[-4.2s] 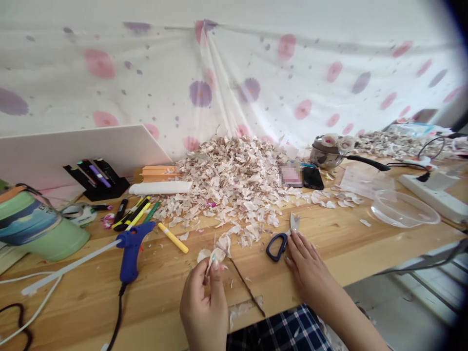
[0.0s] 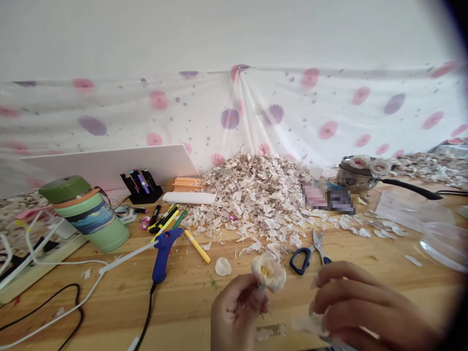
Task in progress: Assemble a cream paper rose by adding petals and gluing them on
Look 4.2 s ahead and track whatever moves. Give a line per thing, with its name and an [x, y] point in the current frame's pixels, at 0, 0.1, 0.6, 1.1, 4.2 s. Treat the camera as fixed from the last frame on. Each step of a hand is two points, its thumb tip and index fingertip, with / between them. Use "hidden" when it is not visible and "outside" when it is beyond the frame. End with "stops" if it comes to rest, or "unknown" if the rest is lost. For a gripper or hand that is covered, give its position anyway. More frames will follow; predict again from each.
cream paper rose on a brown stem: [268, 272] [269, 261] [270, 259] [272, 261] [310, 307]
cream paper petal: [304, 325] [292, 302] [277, 266] [275, 268] hidden
left hand: [266, 284]/[265, 279] [268, 280]/[269, 280] [268, 281]/[277, 289] [271, 285]/[280, 294] [290, 327]/[301, 319]
right hand: [322, 327]/[317, 331] [309, 304]/[310, 311] [288, 266]/[289, 271] [288, 266]/[286, 271] [287, 316]/[279, 300]

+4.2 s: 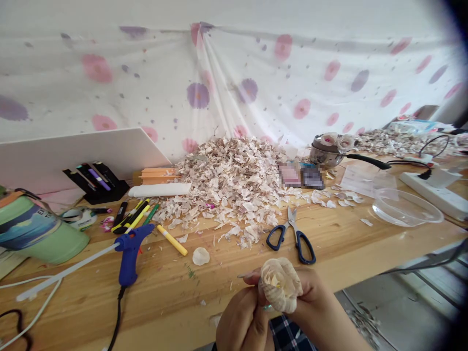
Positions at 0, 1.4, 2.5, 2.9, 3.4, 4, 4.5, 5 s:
cream paper rose on a brown stem: [280, 284] [270, 275] [194, 243] [146, 264] [125, 305] [124, 323] [154, 336] [183, 261]
cream paper petal: hidden hidden [242, 242] [223, 242] stops
blue hot glue gun: [130, 251] [130, 251] [130, 251] [130, 251] [142, 236] [153, 223] [283, 256] [274, 290]
left hand: [263, 304]/[274, 294] [258, 294]/[263, 287] [197, 266]/[193, 259] [156, 293]/[162, 281] outside/[143, 328] outside/[147, 337] outside [187, 289]/[193, 285]
right hand: [257, 298]/[248, 286] [252, 310]/[240, 287] [233, 255]/[232, 273] [232, 250]/[234, 265] unknown

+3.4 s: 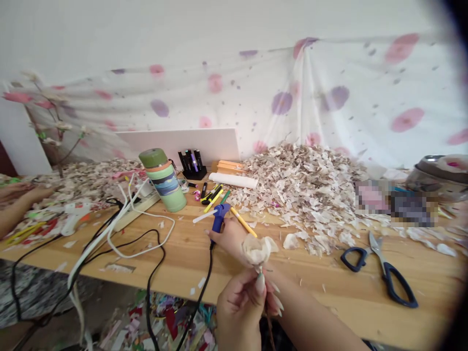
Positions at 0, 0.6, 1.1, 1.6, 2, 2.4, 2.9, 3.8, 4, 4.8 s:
cream paper rose on a brown stem: [257, 251] [258, 262] [280, 281] [276, 240] [282, 242] stops
blue hot glue gun: [227, 211] [232, 204] [415, 271] [370, 302] [348, 296] [350, 297] [352, 302] [354, 298] stops
left hand: [269, 283]/[264, 272] [266, 290]/[268, 280] [294, 296]/[289, 300] [285, 262]/[282, 263] [287, 262]/[289, 269] [290, 262]/[292, 276] [289, 265]/[291, 278] [289, 261]/[292, 274] [291, 259]/[292, 267] [288, 260]/[289, 262]

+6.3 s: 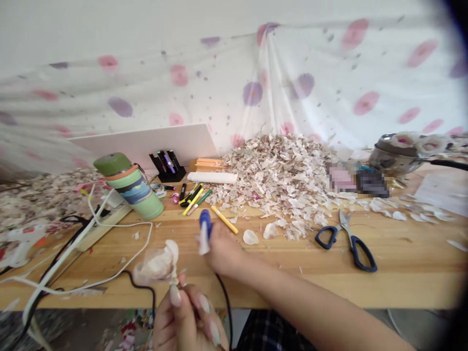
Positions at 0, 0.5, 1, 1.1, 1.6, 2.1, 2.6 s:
cream paper rose on a brown stem: [158, 263] [185, 252] [207, 243] [211, 241] [235, 236] [237, 231] [237, 231]

